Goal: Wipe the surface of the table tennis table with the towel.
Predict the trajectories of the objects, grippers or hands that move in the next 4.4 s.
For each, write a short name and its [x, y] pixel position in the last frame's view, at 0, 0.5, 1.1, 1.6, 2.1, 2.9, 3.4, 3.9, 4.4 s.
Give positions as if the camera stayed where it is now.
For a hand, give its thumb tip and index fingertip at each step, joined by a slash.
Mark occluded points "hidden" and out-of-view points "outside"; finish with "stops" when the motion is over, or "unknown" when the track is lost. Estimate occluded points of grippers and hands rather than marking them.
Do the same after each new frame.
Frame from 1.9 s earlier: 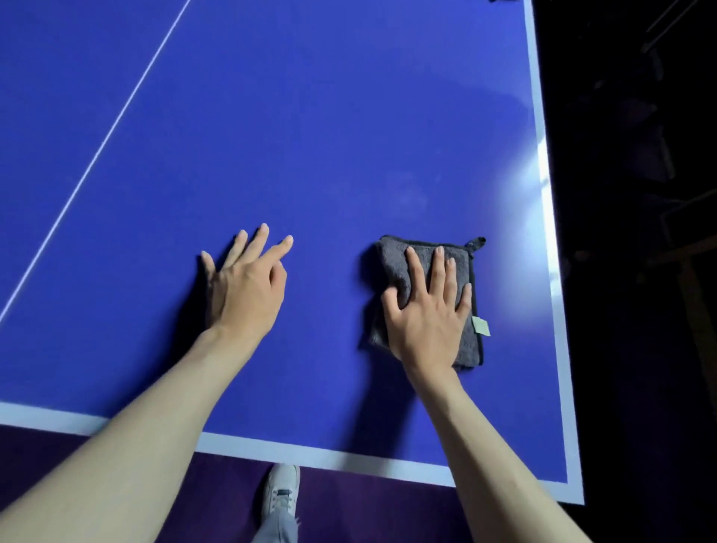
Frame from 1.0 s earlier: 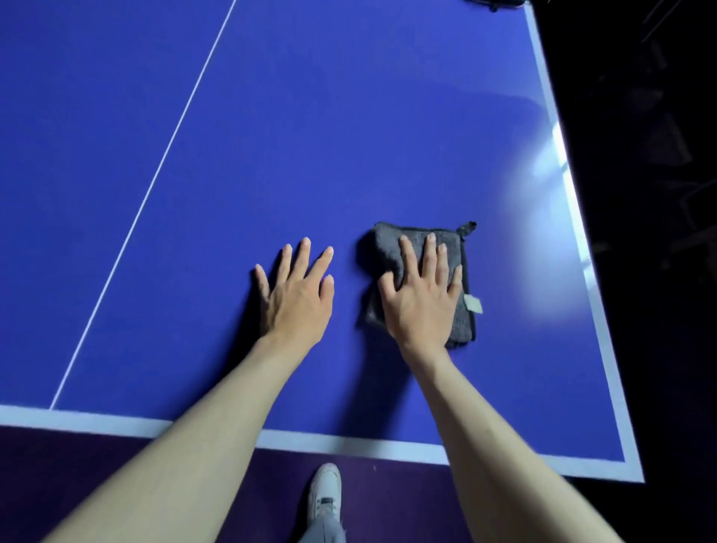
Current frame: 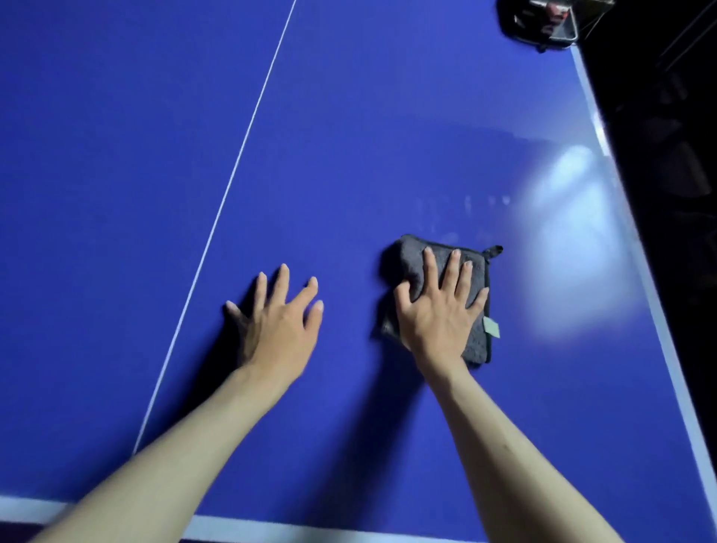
dark gray towel: [440, 300] [432, 242] [332, 487] [325, 384] [327, 219] [235, 435] [264, 276] [268, 223] [215, 402]
left hand: [312, 306]/[311, 282] [307, 312]/[307, 289] [207, 422]/[210, 384] [173, 314]/[183, 289] [166, 307]/[188, 288] [160, 316]/[180, 274] [148, 314]/[184, 291] [147, 304]/[183, 289] [71, 371]/[105, 368]
right hand: [410, 286]/[435, 253] [402, 231]/[423, 204] [289, 481]/[320, 425] [288, 376]/[312, 328] [293, 207]/[316, 179] [199, 437]/[222, 379] [229, 268]/[250, 233] [230, 213]/[246, 193] [163, 395]/[185, 370]

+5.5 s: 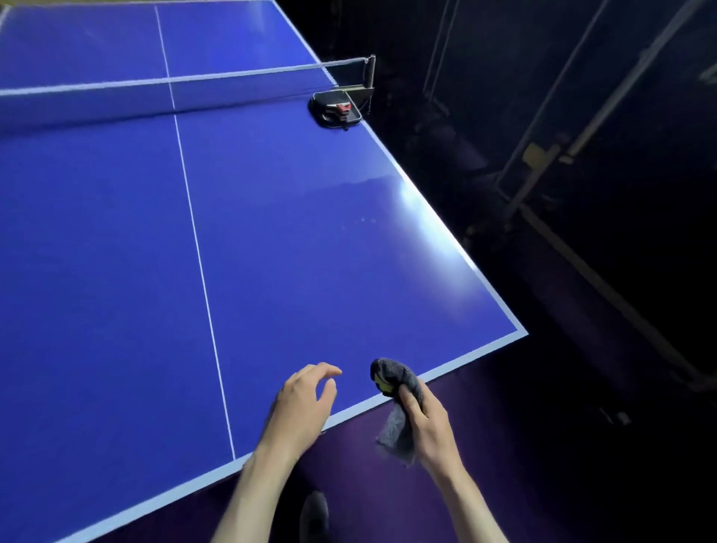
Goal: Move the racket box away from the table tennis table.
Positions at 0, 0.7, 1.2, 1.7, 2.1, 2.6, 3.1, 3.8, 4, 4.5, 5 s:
dark gray towel: [397, 408] [593, 325] [614, 252] [572, 182] [529, 139] [457, 107] [406, 77] [374, 96] [368, 101] [365, 104] [382, 98]
black racket case with paddles: [335, 109] [335, 109] [335, 109] [335, 109] [335, 109] [335, 109] [335, 109] [338, 101] [337, 108] [337, 108] [351, 99]
left hand: [329, 378]/[341, 372] [525, 299]/[527, 299] [549, 238]/[550, 240] [514, 180]/[517, 180] [487, 150]/[488, 151] [422, 114]/[423, 115] [366, 89]/[367, 89] [327, 89]/[315, 92] [330, 98]/[312, 105] [333, 99]/[319, 112] [346, 102]/[332, 105]
right hand: [402, 388]/[391, 379] [594, 306]/[585, 301] [616, 235]/[605, 233] [570, 172]/[563, 169] [522, 131]/[519, 132] [451, 97]/[453, 104] [398, 70]/[400, 71] [361, 92]/[358, 93] [355, 97]/[354, 100] [353, 94]/[353, 103] [369, 88]/[368, 97]

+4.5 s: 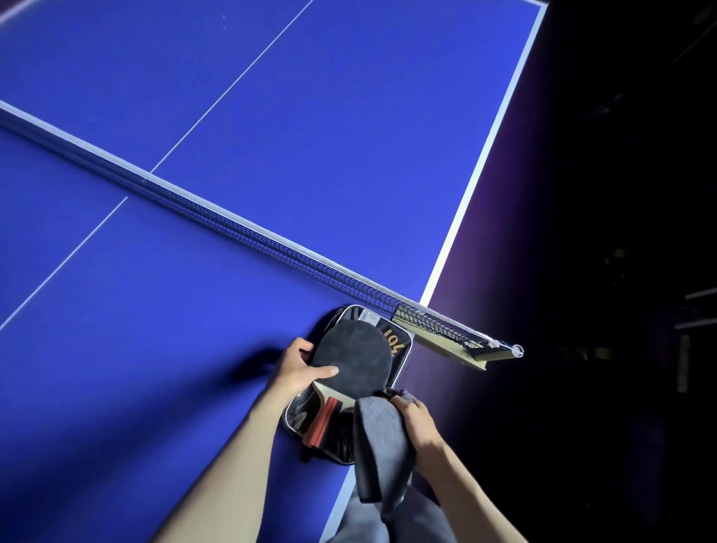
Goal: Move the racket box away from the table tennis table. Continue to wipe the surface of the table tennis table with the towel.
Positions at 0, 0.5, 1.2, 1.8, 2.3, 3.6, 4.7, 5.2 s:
dark gray towel: [382, 448] [384, 527] outside outside outside outside outside outside
black racket case with paddles: [346, 381] [340, 435] outside outside outside hidden hidden hidden
left hand: [338, 374]/[314, 357] [326, 430]/[301, 407] outside outside outside outside outside outside
right hand: [385, 399]/[379, 403] [382, 476]/[380, 469] outside outside outside outside outside [257, 519]/[244, 518]

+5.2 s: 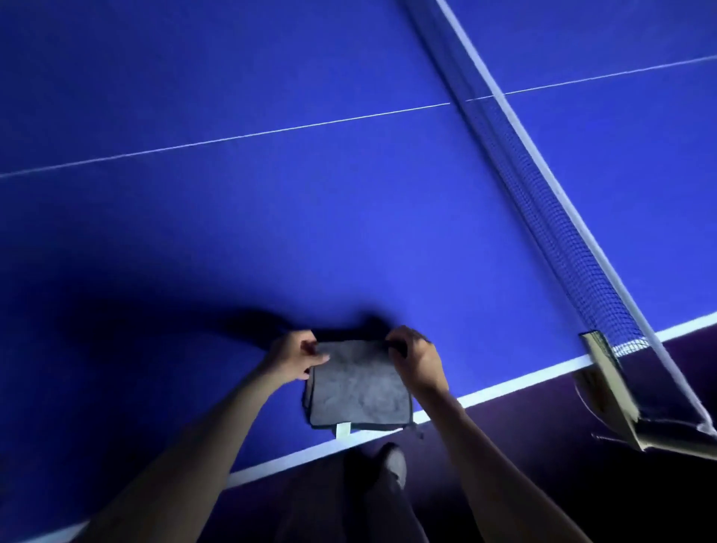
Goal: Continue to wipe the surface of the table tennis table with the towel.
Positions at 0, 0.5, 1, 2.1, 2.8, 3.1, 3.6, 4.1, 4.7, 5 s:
dark gray towel: [358, 384] [317, 336] [275, 227] [264, 204] [291, 245] [291, 160] [321, 215] [330, 171] [361, 205] [373, 209]
left hand: [325, 360]/[315, 355] [292, 305]/[282, 307] [211, 227]/[203, 215] [206, 222]/[197, 203] [206, 219]/[197, 203] [207, 219]/[198, 203] [225, 198]/[220, 191] [281, 209]/[276, 189] [286, 202]/[275, 188] [322, 203]/[316, 187]
right hand: [395, 353]/[386, 344] [309, 346]/[316, 314] [253, 226]/[272, 196] [243, 204]/[255, 175] [269, 254]/[280, 224] [267, 162]/[278, 138] [299, 222]/[310, 194] [307, 173]/[316, 149] [340, 208]/[352, 181] [348, 209]/[360, 184]

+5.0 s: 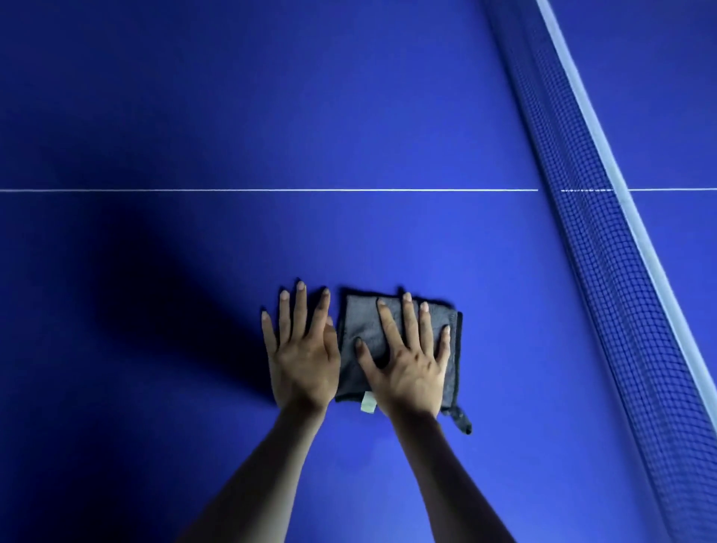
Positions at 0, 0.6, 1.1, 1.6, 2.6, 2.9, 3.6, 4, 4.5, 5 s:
dark gray towel: [399, 353] [402, 221] [444, 367] [451, 213] [502, 291] [506, 208] [523, 234] [542, 288] [588, 459] outside
left hand: [323, 325]/[320, 295] [327, 321]/[318, 286] [361, 310]/[357, 282] [366, 310]/[354, 278] [408, 309]/[386, 278] [408, 309]/[386, 277] [408, 309]/[385, 278] [409, 306]/[386, 276] [441, 354]/[430, 328] [458, 479]/[455, 434]
right hand: [361, 344]/[387, 303] [372, 220]/[387, 185] [411, 368]/[433, 323] [426, 209]/[438, 179] [474, 287]/[493, 253] [484, 204]/[495, 177] [498, 231]/[510, 204] [518, 286]/[532, 256] [560, 446]/[589, 413] outside/[583, 530]

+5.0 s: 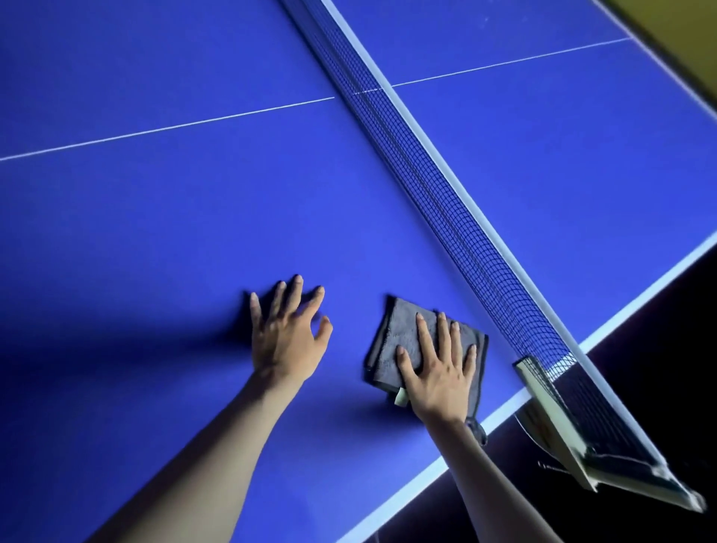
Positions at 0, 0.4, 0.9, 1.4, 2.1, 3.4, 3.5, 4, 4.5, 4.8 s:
dark gray towel: [429, 359] [417, 265] [481, 365] [421, 301] [436, 453] [367, 471] [350, 442] [254, 265] [292, 529] [251, 429]
left hand: [319, 318]/[315, 295] [318, 309]/[314, 292] [331, 371]/[318, 355] [316, 388]/[303, 359] [266, 419]/[261, 387] [183, 442]/[179, 408] [156, 451]/[150, 414] [141, 455]/[142, 414] [46, 509]/[58, 459] [22, 529]/[26, 479]
right hand: [401, 350]/[423, 319] [394, 270]/[397, 236] [463, 378]/[464, 339] [399, 313]/[398, 275] [403, 485]/[405, 426] [330, 510]/[335, 443] [309, 473]/[315, 411] [209, 282]/[225, 239] outside/[259, 502] [203, 467]/[215, 402]

